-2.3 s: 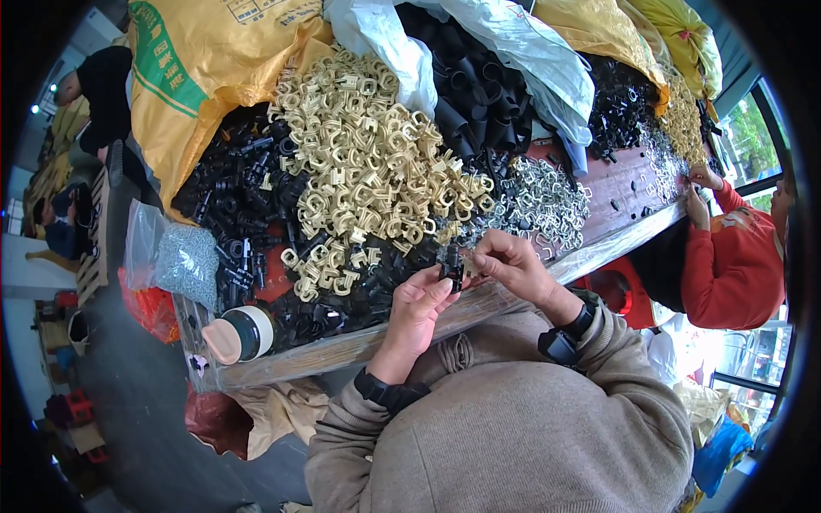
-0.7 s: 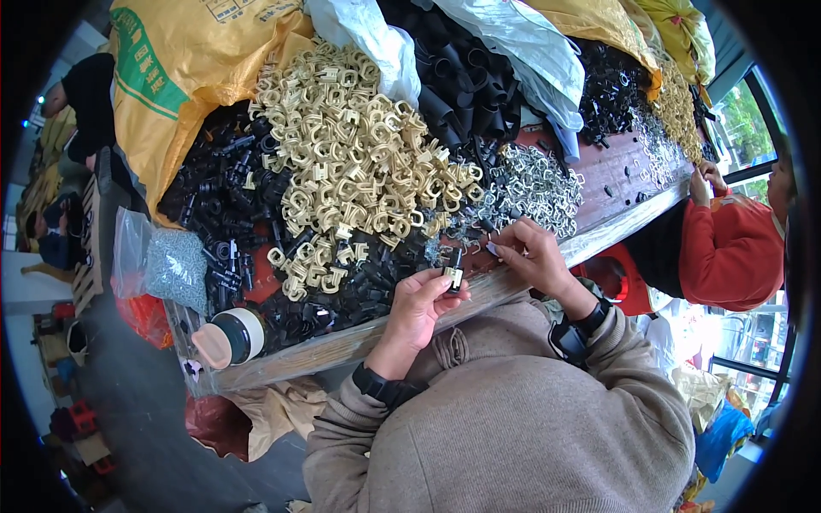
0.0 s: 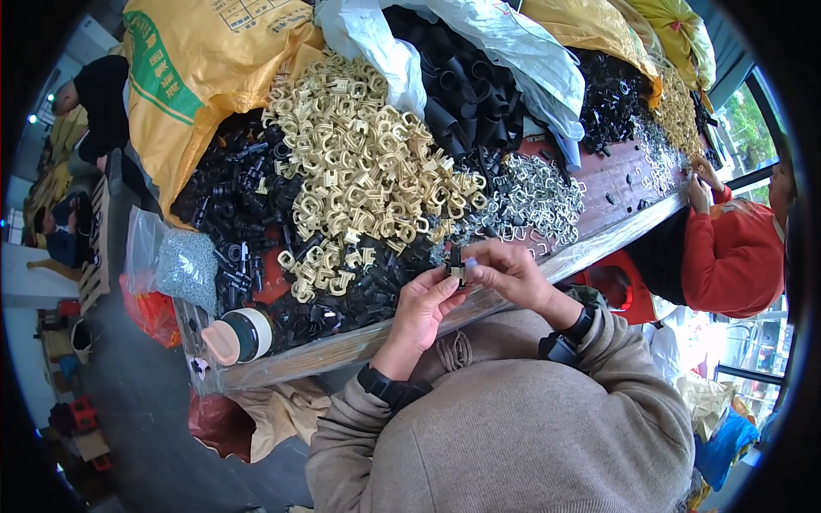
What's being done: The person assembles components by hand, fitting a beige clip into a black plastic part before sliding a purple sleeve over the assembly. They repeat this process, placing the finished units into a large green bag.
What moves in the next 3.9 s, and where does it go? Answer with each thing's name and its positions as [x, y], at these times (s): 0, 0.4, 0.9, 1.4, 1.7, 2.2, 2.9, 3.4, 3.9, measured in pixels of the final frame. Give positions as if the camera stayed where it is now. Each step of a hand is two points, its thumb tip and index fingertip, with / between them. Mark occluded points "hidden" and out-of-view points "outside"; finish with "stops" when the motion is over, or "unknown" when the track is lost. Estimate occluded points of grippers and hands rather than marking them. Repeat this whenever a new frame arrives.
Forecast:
black plastic lock body: [455, 263] [458, 274] [463, 280] [460, 271] [464, 288] [465, 293] hidden hidden hidden
small purple button: [471, 265] [459, 281] [456, 286] [454, 280] [465, 288] [465, 293] hidden hidden hidden
purple sleeve: hidden hidden hidden [561, 193] [498, 278] [497, 289] [483, 288] [513, 308] hidden
left hand: [451, 277]/[456, 267] [450, 281]/[459, 277] [448, 286]/[461, 287] [451, 281]/[458, 269] [464, 288]/[470, 272] [465, 293]/[469, 279] [459, 282]/[456, 262] [487, 299]/[481, 269] [315, 230]/[293, 214]
right hand: [473, 269]/[467, 259] [462, 288]/[466, 270] [579, 157]/[584, 152] [564, 208]/[564, 184] [513, 288]/[499, 265] [506, 300]/[498, 276] [501, 304]/[481, 262] [512, 338]/[477, 293] [604, 324]/[606, 312]

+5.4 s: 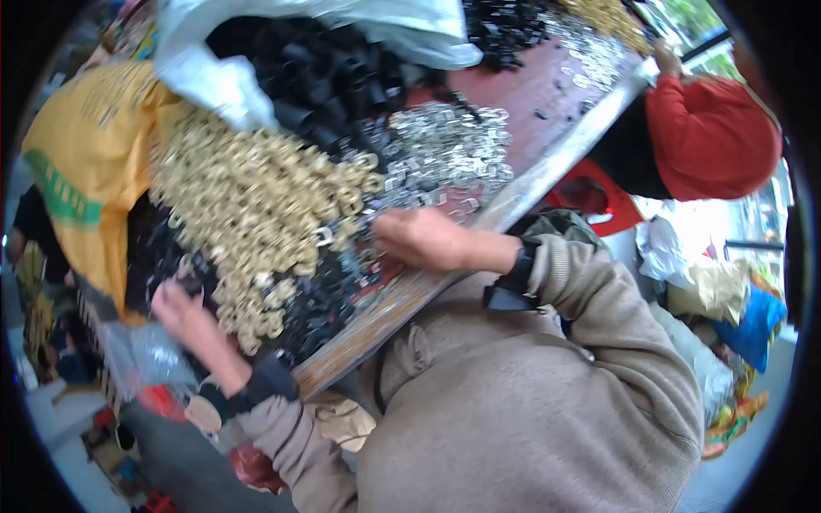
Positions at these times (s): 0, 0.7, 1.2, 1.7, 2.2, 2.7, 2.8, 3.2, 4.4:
black plastic lock body: [187, 283] [272, 299] [333, 241] hidden hidden hidden hidden [389, 230] [400, 257]
left hand: [172, 283]/[170, 280] [267, 307]/[273, 294] [339, 274]/[324, 251] [339, 275]/[333, 268] [343, 269]/[345, 269] [385, 215]/[383, 195] [387, 218]/[387, 193] [401, 247]/[386, 223] [388, 274]/[394, 257]
right hand: [383, 248]/[391, 239] [283, 287]/[288, 285] [341, 261]/[353, 273] [343, 266]/[353, 277] [354, 269]/[354, 279] [417, 237]/[417, 242] [422, 233]/[421, 239] [410, 247]/[406, 237] [408, 272]/[409, 265]

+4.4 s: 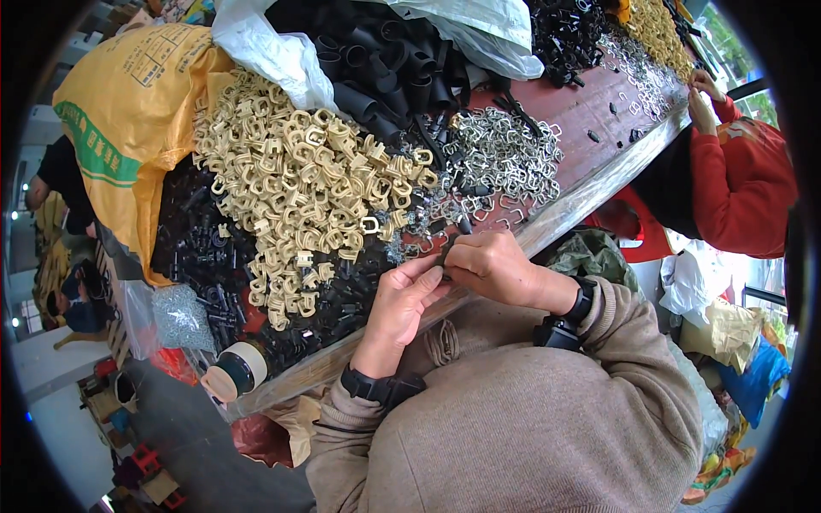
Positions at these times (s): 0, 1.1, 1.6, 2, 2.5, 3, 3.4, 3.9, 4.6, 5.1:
black plastic lock body: [448, 254] [434, 260] [428, 260] [431, 257] [430, 257] [425, 249] [428, 252] [425, 258] [428, 263] [421, 273]
U-shaped metal clip: hidden hidden hidden [515, 171] [511, 164] [471, 219] [443, 243] [438, 252] hidden hidden
left hand: [434, 268]/[441, 253] [421, 270]/[435, 259] [416, 272]/[429, 259] [415, 270]/[429, 257] [416, 270]/[429, 255] [410, 267]/[426, 247] [411, 269]/[427, 246] [407, 275]/[427, 255] [416, 279]/[428, 258] [412, 284]/[424, 271]
right hand: [454, 270]/[456, 263] [500, 180]/[503, 173] [506, 165]/[507, 157] [509, 168]/[507, 167] [506, 164]/[512, 163] [476, 215]/[482, 230] [448, 253]/[451, 255] [449, 260]/[453, 260] [444, 275]/[446, 267] [438, 284]/[436, 271]

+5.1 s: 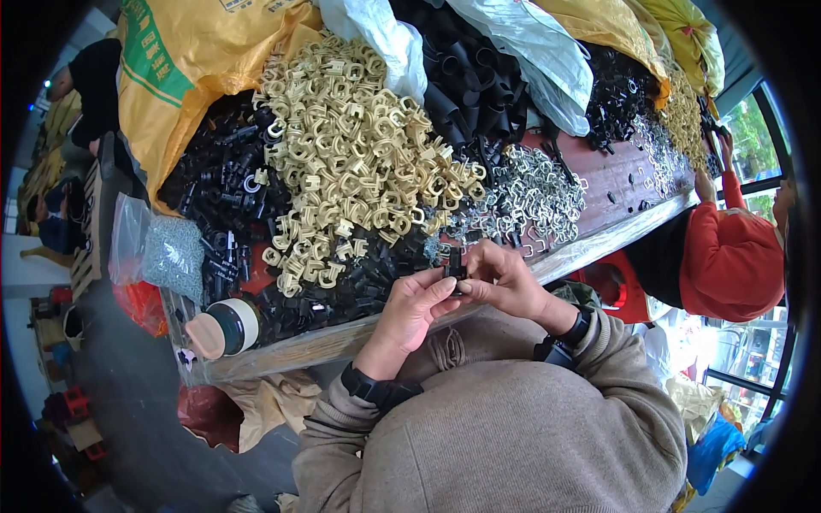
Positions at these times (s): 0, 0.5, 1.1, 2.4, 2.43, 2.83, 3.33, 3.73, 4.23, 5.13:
black plastic lock body: [455, 272] [410, 277] [389, 284] [508, 258] [508, 261] [472, 284] [466, 294] [479, 266] [487, 272] [462, 276]
beige plastic clip: hidden hidden [407, 295] [506, 272] [507, 274] [470, 295] [466, 303] [478, 276] hidden hidden
small black button: hidden hidden hidden hidden hidden [514, 236] [511, 249] [495, 269] hidden hidden
left hand: [446, 280]/[456, 272] [402, 286]/[414, 278] [381, 299]/[394, 286] [498, 276]/[500, 268] [500, 277]/[502, 270] [464, 294]/[474, 291] [460, 305]/[469, 295] [478, 282]/[478, 267] [479, 274]/[489, 268] [449, 281]/[459, 271]
right hand: [469, 286]/[471, 273] [446, 242]/[442, 230] [414, 296]/[411, 288] [516, 268]/[519, 258] [517, 268]/[520, 258] [523, 248]/[528, 241] [517, 250]/[513, 242] [498, 285]/[497, 261] [493, 287]/[497, 262] [497, 114]/[508, 99]

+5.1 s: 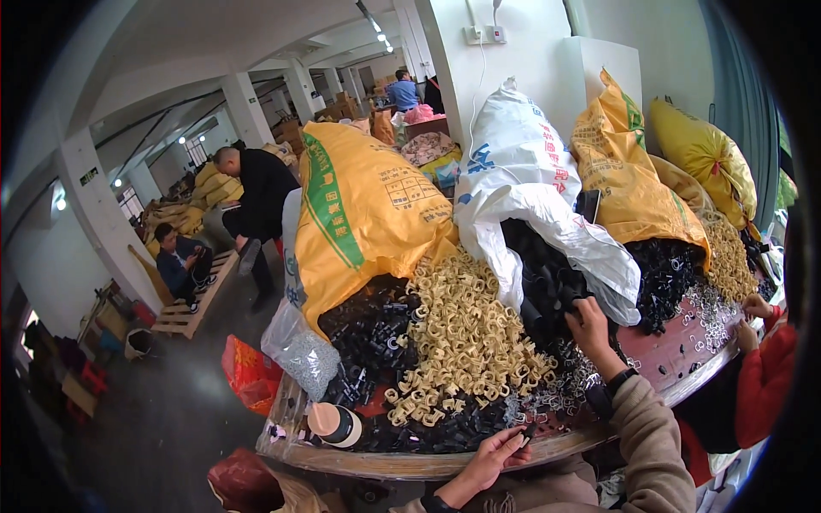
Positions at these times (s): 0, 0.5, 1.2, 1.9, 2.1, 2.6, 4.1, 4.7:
black plastic lock body: [527, 435] [516, 433] [513, 433] [510, 448] [511, 451] hidden hidden hidden
black sleeve: [573, 303] [619, 329] [543, 429] [533, 446] [534, 449] [529, 452] [546, 447] [527, 463]
left hand: [517, 436]/[526, 433] [509, 432]/[513, 423] [504, 432]/[511, 423] [509, 446]/[513, 439] [511, 448]/[515, 441] [510, 447]/[512, 441] [521, 463]/[509, 433] [523, 418]/[534, 409]
right hand: [569, 317]/[577, 305] [625, 317]/[612, 313] [537, 444]/[539, 423] [541, 456]/[525, 442] [541, 457]/[522, 442] [523, 466]/[521, 436] [566, 442]/[531, 431] [535, 463]/[507, 454]

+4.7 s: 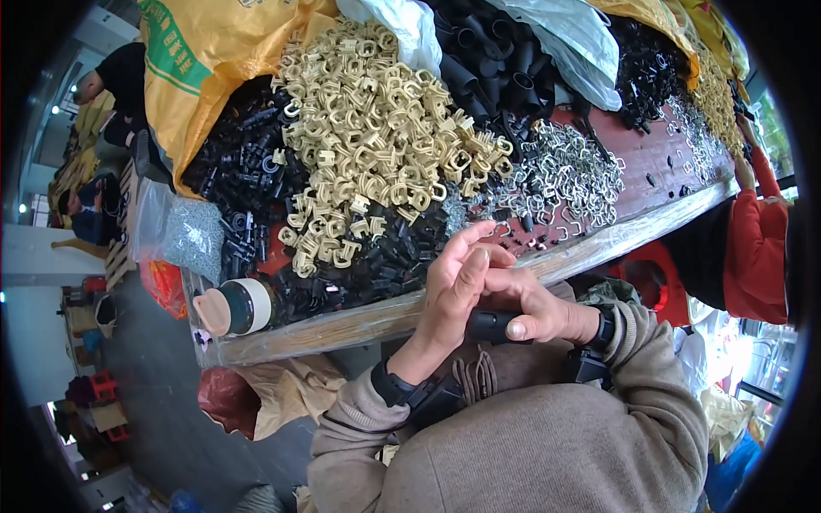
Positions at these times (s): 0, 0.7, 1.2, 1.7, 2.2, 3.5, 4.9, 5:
black plastic lock body: hidden hidden hidden [280, 214] [251, 204] [459, 273] [493, 273] [493, 276]
left hand: [477, 250]/[492, 224] [511, 279]/[502, 241] [277, 211]/[263, 203] [287, 215]/[271, 204] [241, 208]/[235, 195] [490, 274]/[483, 268] [486, 283]/[492, 263] [489, 288]/[497, 269]
right hand: [512, 334]/[463, 305] [536, 334]/[485, 311] [635, 331]/[638, 320] [565, 277]/[562, 269] [505, 233]/[504, 228] [494, 259]/[491, 271] [507, 294]/[505, 285] [506, 296]/[505, 288]

